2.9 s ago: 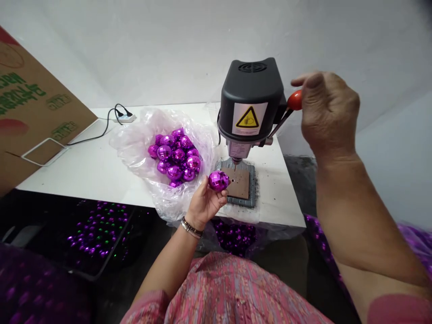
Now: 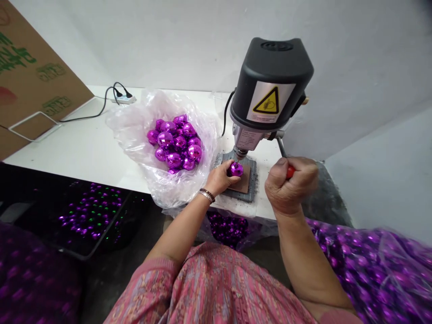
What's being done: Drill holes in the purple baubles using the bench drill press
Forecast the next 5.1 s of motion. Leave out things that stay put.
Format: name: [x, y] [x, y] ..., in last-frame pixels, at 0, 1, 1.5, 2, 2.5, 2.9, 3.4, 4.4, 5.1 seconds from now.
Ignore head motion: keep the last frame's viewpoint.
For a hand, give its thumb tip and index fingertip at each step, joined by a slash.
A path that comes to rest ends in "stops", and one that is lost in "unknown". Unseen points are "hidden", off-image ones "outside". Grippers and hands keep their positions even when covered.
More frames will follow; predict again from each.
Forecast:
drill press lever with red knob: [289, 171] [323, 130] [322, 125] [316, 124] [313, 124] [313, 128] [296, 164] [324, 129] [325, 126]
purple bauble: hidden [181, 144] [217, 166] [230, 167] [232, 167] [235, 170] [235, 169] [234, 171] hidden
left hand: [238, 178]/[235, 160] [192, 144]/[187, 143] [216, 164]/[217, 156] [236, 172]/[233, 165] [238, 173]/[234, 162] [238, 178]/[233, 160] [239, 179]/[233, 160] [237, 180]/[233, 162] [181, 165]/[171, 159]
right hand: [281, 162]/[284, 162] [314, 123]/[304, 125] [311, 115]/[305, 120] [311, 112]/[304, 120] [310, 115]/[303, 120] [304, 118]/[303, 124] [284, 156]/[285, 156] [307, 126]/[301, 131] [312, 118]/[306, 121]

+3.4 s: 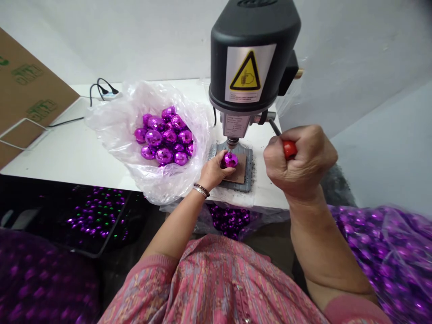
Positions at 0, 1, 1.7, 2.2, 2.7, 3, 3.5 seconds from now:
drill press lever with red knob: [289, 148] [316, 106] [317, 102] [312, 106] [309, 106] [319, 59] [317, 44]
purple bauble: hidden hidden [166, 158] [211, 170] [217, 162] [220, 161] [224, 160]
left hand: [234, 170]/[228, 151] [232, 171]/[227, 153] [173, 161]/[163, 156] [218, 179]/[212, 161] [223, 167]/[217, 152] [226, 166]/[218, 154] [228, 167]/[224, 154]
right hand: [274, 141]/[276, 141] [296, 103]/[291, 110] [301, 92]/[296, 97] [294, 93]/[295, 102] [293, 91]/[295, 105] [298, 49]/[323, 60] [312, 29]/[321, 41]

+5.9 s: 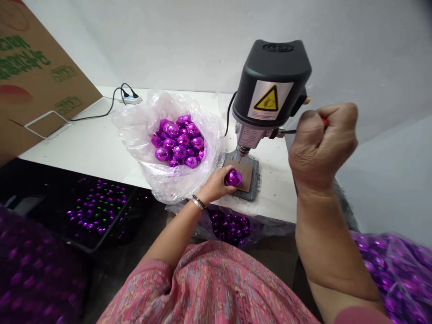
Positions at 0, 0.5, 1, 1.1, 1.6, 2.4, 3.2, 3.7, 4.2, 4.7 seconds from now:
drill press lever with red knob: [324, 122] [322, 129] [323, 123] [328, 113] [329, 84] [329, 81] [304, 157] [292, 167] [289, 169] [326, 121]
purple bauble: hidden [171, 146] [211, 164] [217, 170] [227, 167] [237, 167] [238, 168] [238, 168] [238, 168] [233, 176]
left hand: [234, 190]/[237, 170] [186, 152]/[178, 145] [207, 163]/[212, 164] [212, 167]/[218, 170] [232, 172]/[229, 163] [239, 175]/[236, 158] [241, 177]/[238, 159] [241, 177]/[238, 159] [241, 177]/[238, 159] [237, 187]/[237, 170]
right hand: [313, 113]/[307, 120] [307, 119]/[305, 125] [310, 111]/[306, 121] [314, 99]/[312, 115] [326, 70]/[327, 82] [323, 66]/[332, 79] [292, 146]/[293, 150] [282, 158]/[284, 159] [277, 165]/[280, 165] [311, 109]/[311, 120]

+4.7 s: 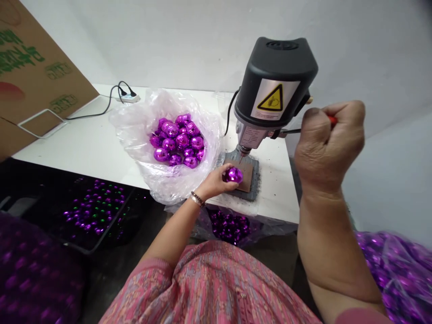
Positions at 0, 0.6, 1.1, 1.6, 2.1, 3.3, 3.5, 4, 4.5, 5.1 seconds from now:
drill press lever with red knob: [331, 121] [328, 124] [327, 124] [333, 84] [338, 79] [296, 166] [292, 169] [292, 171] [331, 125] [326, 130]
purple bauble: hidden [187, 161] [205, 159] [230, 164] [235, 166] [238, 168] [238, 168] [238, 168] [230, 203] hidden
left hand: [237, 187]/[237, 169] [195, 164]/[188, 162] [202, 153]/[206, 149] [235, 167]/[229, 159] [239, 173]/[234, 158] [241, 177]/[238, 161] [241, 177]/[238, 161] [241, 177]/[239, 161] [221, 187]/[225, 167] [205, 156]/[200, 152]
right hand: [316, 108]/[314, 119] [311, 115]/[311, 122] [311, 111]/[315, 122] [325, 66]/[332, 86] [325, 65]/[336, 84] [281, 158]/[284, 157] [280, 161]/[283, 160] [284, 162]/[286, 164] [312, 115]/[316, 126] [308, 120]/[312, 128]

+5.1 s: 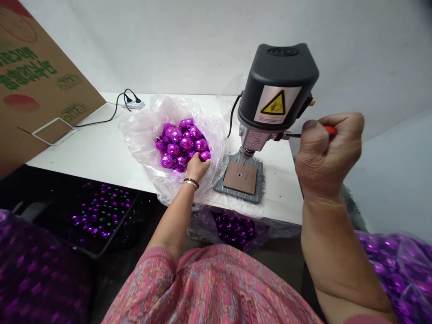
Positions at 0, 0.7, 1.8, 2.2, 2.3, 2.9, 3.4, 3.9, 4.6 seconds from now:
drill press lever with red knob: [329, 131] [325, 130] [322, 134] [303, 162] [301, 165] [297, 170] [328, 136] stops
purple bauble: [204, 157] [235, 177] [248, 170] [247, 170] [247, 170] [243, 172] [241, 172] [233, 207] hidden
purple bauble: hidden hidden hidden hidden hidden hidden hidden [196, 153] [233, 171]
left hand: [209, 159]/[203, 156] [236, 180]/[227, 167] [244, 179]/[241, 161] [244, 179]/[243, 163] [244, 179]/[243, 163] [244, 179]/[242, 162] [241, 182]/[242, 164] [202, 158]/[207, 151] [236, 177]/[236, 167]
right hand: [309, 123]/[314, 130] [309, 120]/[311, 128] [309, 124]/[304, 129] [288, 153]/[292, 155] [287, 155]/[290, 156] [286, 162]/[289, 162] [310, 132]/[309, 140] [311, 124]/[315, 134] [314, 121]/[313, 131]

